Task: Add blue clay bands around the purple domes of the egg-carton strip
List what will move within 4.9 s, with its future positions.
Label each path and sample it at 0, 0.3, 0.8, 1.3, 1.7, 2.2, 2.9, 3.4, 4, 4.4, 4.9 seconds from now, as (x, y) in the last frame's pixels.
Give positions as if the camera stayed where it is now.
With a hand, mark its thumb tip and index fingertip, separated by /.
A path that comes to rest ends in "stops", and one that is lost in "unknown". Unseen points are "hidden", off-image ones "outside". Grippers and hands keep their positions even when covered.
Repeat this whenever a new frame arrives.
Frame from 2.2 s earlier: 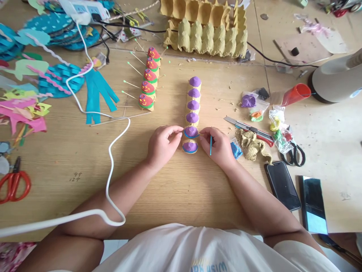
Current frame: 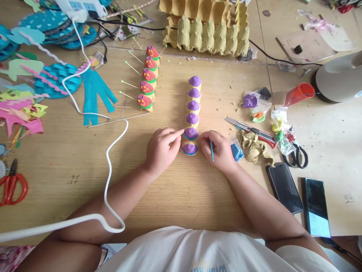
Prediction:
egg-carton strip with purple domes: (193, 116) (193, 116) (193, 116) (193, 116) (193, 116) (193, 116) (193, 116) (192, 116) (197, 119) (195, 121) (195, 123)
thin blue sculpting tool: (212, 150) (212, 151) (212, 150) (210, 148) (210, 151) (209, 152) (209, 151) (209, 150) (220, 146) (219, 147) (218, 151)
left hand: (178, 136)/(185, 130) (178, 136)/(185, 130) (179, 136)/(184, 131) (179, 137)/(184, 132) (177, 137)/(182, 132) (178, 138)/(183, 138) (178, 139)/(183, 139) (179, 140)/(180, 136) (186, 137)/(188, 135) (188, 139)/(192, 140) (190, 141)/(193, 142)
right hand: (203, 143)/(198, 141) (204, 142)/(199, 140) (205, 141)/(200, 139) (204, 141)/(198, 138) (203, 143)/(197, 141) (201, 144)/(196, 142) (203, 144)/(197, 141) (202, 144)/(202, 143) (202, 141)/(209, 140) (203, 141)/(206, 139) (201, 142)/(200, 146)

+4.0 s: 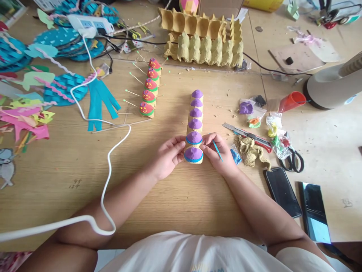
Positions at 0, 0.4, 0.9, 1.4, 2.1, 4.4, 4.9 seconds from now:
left hand: (185, 142)/(187, 140) (187, 144)/(190, 145) (189, 146)/(192, 147) stops
right hand: (200, 146)/(207, 145) (201, 145)/(204, 144) (200, 147)/(199, 150) (201, 146)/(200, 153) (204, 143)/(202, 155) (200, 149)/(199, 153) (203, 146)/(202, 155)

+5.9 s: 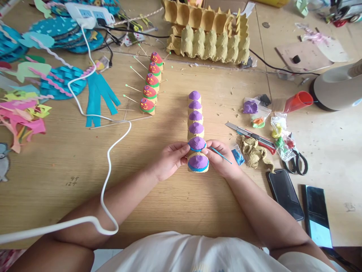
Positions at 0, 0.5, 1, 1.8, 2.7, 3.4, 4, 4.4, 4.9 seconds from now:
thin blue sculpting tool: (220, 155) (222, 154) (222, 154) (221, 153) (220, 154) (221, 155) (224, 152) (221, 154) (220, 144)
right hand: (202, 150)/(201, 151) (205, 148)/(203, 151) (205, 148)/(203, 151) (204, 148)/(203, 149) (203, 151)/(202, 150) (205, 147)/(203, 150) (210, 151)/(209, 153) (208, 150)/(208, 149) (208, 145)/(211, 147)

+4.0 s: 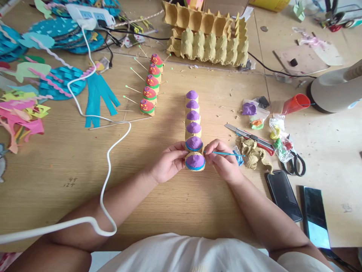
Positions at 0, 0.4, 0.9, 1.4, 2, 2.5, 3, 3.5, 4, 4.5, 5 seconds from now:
thin blue sculpting tool: (223, 153) (220, 155) (219, 145) (219, 149) (217, 150) (218, 153) (219, 151) stops
right hand: (209, 152)/(208, 154) (208, 151)/(208, 150) (207, 146)/(210, 148) (203, 150)/(205, 151) (202, 152)/(204, 152) (202, 152)/(205, 154) (204, 152)/(208, 154) (203, 151)/(207, 154) stops

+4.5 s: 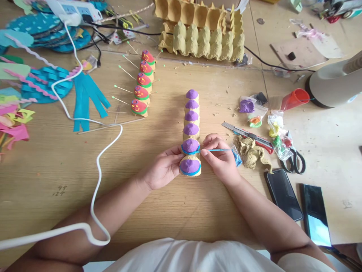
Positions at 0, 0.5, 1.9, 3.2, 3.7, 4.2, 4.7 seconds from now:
thin blue sculpting tool: (215, 150) (216, 150) (214, 153) (213, 157) stops
left hand: (186, 153)/(190, 147) (186, 154)/(191, 148) (186, 152)/(190, 149) (186, 151)/(188, 153) (186, 152)/(189, 154) (186, 151)/(189, 154) (187, 152)/(190, 157)
right hand: (201, 150)/(206, 153) (202, 151)/(206, 153) (201, 153)/(205, 156) (199, 155)/(201, 158) stops

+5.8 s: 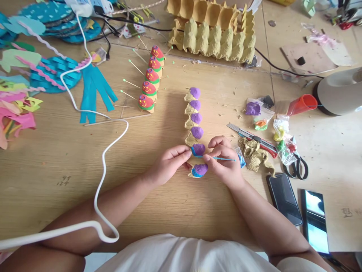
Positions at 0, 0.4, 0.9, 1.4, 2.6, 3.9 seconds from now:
thin blue sculpting tool: (216, 158) (222, 152) (226, 146) (220, 150) (218, 151) (221, 155)
left hand: (192, 151)/(195, 157) (192, 153)/(193, 158) (189, 148)/(190, 153) (189, 145)/(196, 149) (189, 146)/(194, 150) (190, 147)/(193, 153)
right hand: (204, 155)/(208, 160) (211, 150)/(215, 155) (223, 142)/(217, 142) (207, 151)/(213, 150) stops

